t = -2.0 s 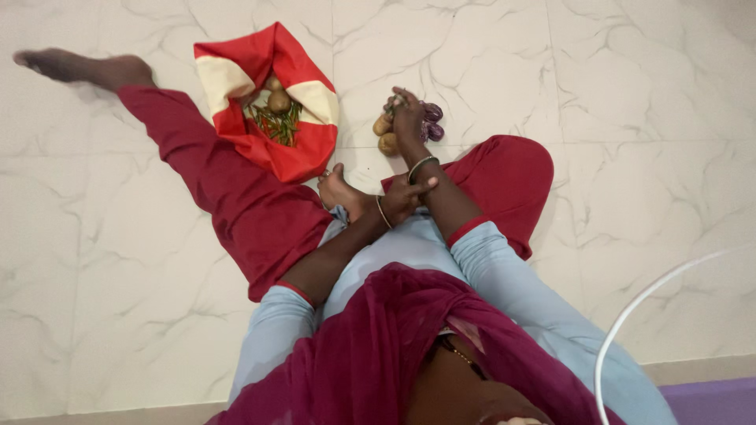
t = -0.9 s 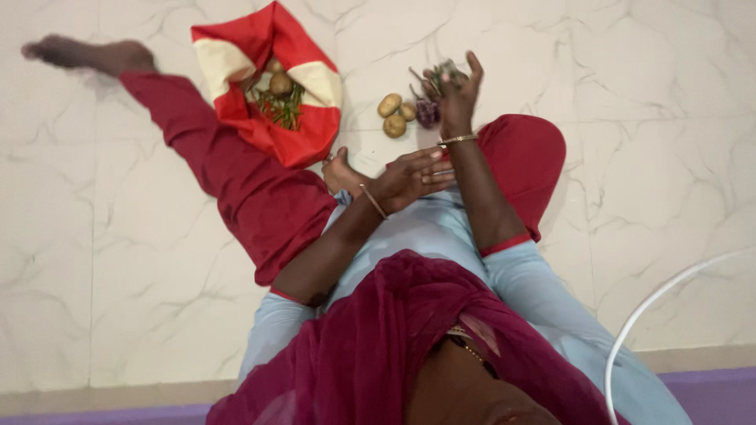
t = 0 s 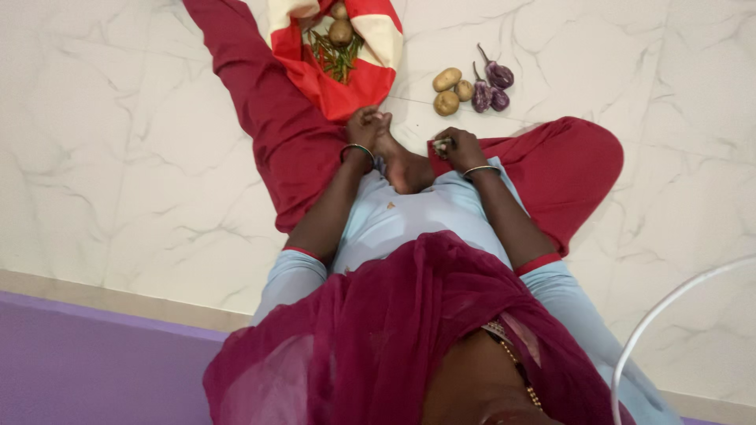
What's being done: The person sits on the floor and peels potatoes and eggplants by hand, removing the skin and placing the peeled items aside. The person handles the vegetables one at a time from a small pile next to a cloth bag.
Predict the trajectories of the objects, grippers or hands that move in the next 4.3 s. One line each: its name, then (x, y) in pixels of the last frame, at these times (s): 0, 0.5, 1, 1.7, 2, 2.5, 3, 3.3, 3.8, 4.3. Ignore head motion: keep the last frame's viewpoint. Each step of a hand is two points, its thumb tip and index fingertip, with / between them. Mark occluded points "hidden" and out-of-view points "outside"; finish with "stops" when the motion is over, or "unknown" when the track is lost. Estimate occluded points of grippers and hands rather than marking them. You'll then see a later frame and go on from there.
yellow-brown potato: (340, 32) (340, 32) (329, 38) (311, 28) (369, 91) (419, 139) (420, 133) (414, 128) (413, 132) (419, 130)
small crumpled grey-green cloth: (442, 145) (431, 146) (423, 158) (426, 149) (445, 120) (434, 126) (437, 124) (432, 130) (431, 130) (436, 125)
left hand: (386, 112)/(379, 102) (333, 56)/(322, 46) (346, 50)/(326, 19) (327, 24)/(316, 21) (370, 72)/(374, 70) (424, 146)/(415, 130) (420, 135)/(422, 126) (417, 131)/(418, 124) (424, 138)/(419, 122) (419, 135)/(414, 114)
right hand: (446, 141)/(438, 139) (435, 151)/(429, 141) (427, 160)/(421, 150) (428, 150)/(424, 143) (451, 120)/(447, 112) (437, 128)/(436, 116) (441, 126)/(437, 114) (441, 129)/(434, 115) (434, 128)/(430, 119) (438, 123)/(436, 115)

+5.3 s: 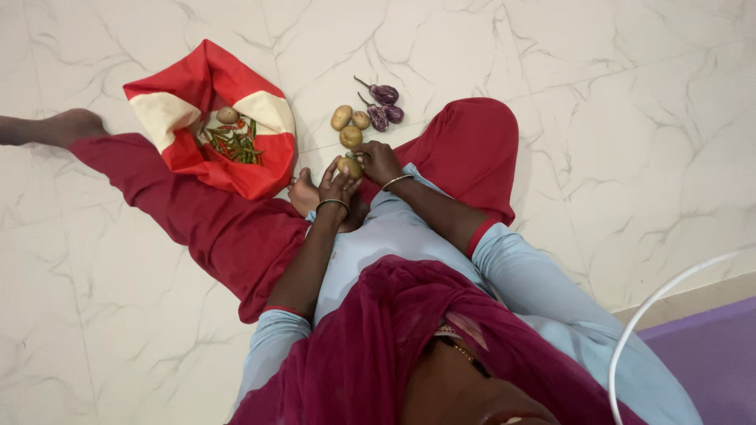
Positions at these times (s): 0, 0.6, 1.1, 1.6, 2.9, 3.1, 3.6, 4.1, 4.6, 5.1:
left hand: (347, 171)/(339, 159) (343, 168)/(337, 159) (354, 171)/(343, 157) (354, 170)/(342, 154) (366, 176)/(349, 156) (367, 181)/(350, 155) (365, 177)/(351, 155) (362, 177)/(349, 157) (352, 171)/(341, 156) (349, 167)/(338, 156)
right hand: (359, 156)/(353, 150) (358, 161)/(350, 153) (359, 160)/(351, 153) (361, 159)/(353, 152) (364, 156)/(354, 152) (356, 176)/(349, 170) (355, 168)/(350, 162) (357, 160)/(348, 154) stops

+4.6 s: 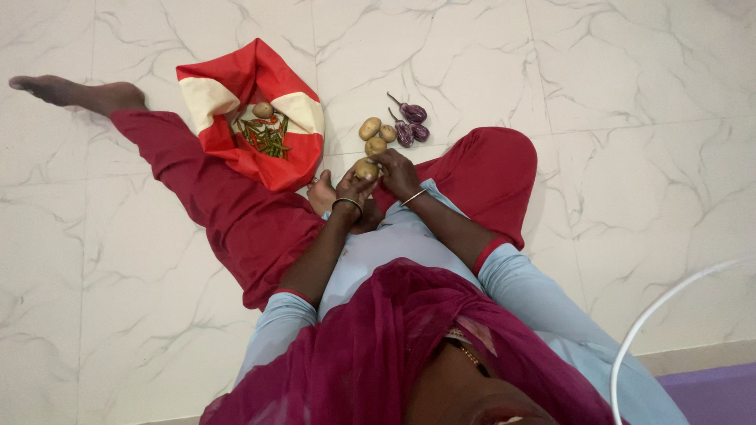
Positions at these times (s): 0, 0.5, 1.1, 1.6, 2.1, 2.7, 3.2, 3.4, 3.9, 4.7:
right hand: (380, 165)/(371, 157) (378, 168)/(370, 162) (383, 167)/(375, 158) (376, 171)/(369, 164) (372, 191)/(362, 177) (378, 171)/(372, 164) (383, 161)/(375, 155) (376, 166)/(374, 158) (376, 171)/(367, 167) (381, 165)/(374, 161)

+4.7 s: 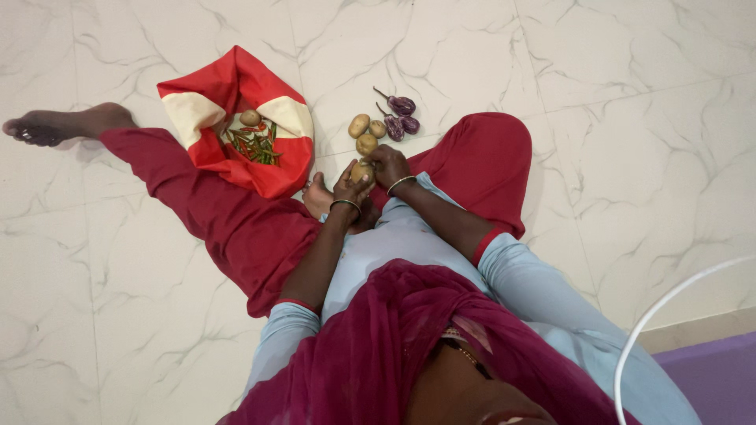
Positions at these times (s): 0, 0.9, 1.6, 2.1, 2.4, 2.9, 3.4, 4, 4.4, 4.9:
right hand: (373, 162)/(366, 159) (367, 182)/(361, 175) (365, 186)/(357, 181) (375, 166)/(366, 164) (374, 171)/(366, 160) (374, 167)/(367, 162) (371, 175)/(365, 168) (375, 165)/(366, 160) (369, 171)/(364, 166) (369, 169)/(365, 166)

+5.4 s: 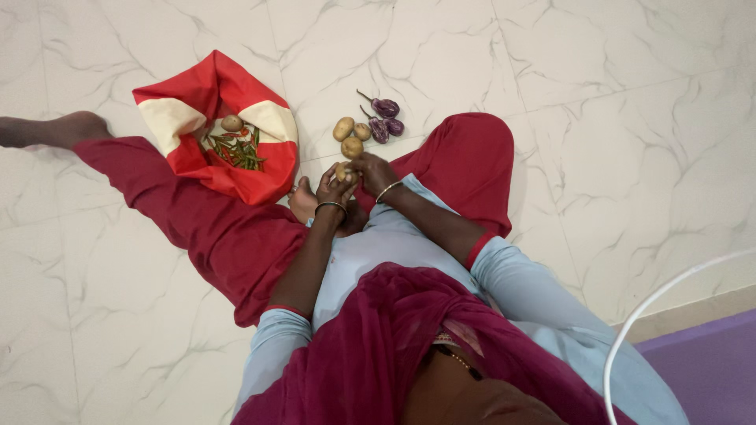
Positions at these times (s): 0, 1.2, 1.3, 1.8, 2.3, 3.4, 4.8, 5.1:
right hand: (360, 173)/(348, 166) (365, 161)/(353, 158) (360, 166)/(351, 163) (360, 160)/(353, 155) (363, 157)/(354, 154) (356, 163)/(348, 159) (363, 158)/(353, 155) (356, 164)/(348, 160)

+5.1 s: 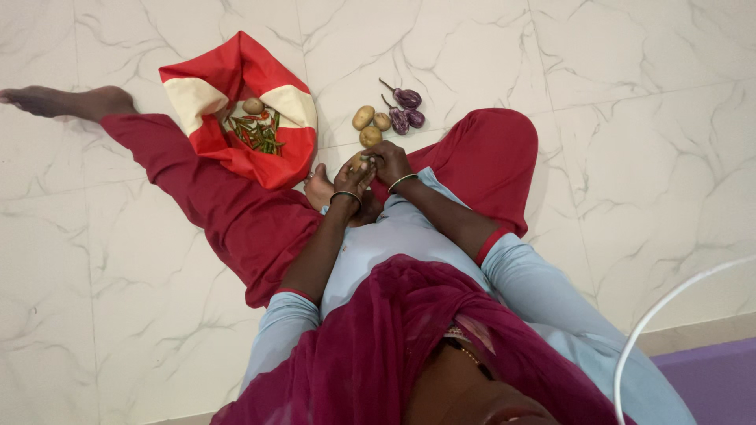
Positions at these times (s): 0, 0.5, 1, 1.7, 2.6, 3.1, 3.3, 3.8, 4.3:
small crumpled grey-green cloth: (371, 159) (369, 161) (370, 161) (379, 154) (371, 154) (374, 156) (377, 156) (373, 155) (410, 119)
right hand: (374, 156)/(367, 152) (373, 157)/(366, 153) (374, 160)/(367, 155) (382, 150)/(374, 146) (376, 155)/(370, 152) (377, 155)/(370, 151) (378, 154)/(372, 149) (380, 155)/(372, 151) (420, 122)/(414, 112)

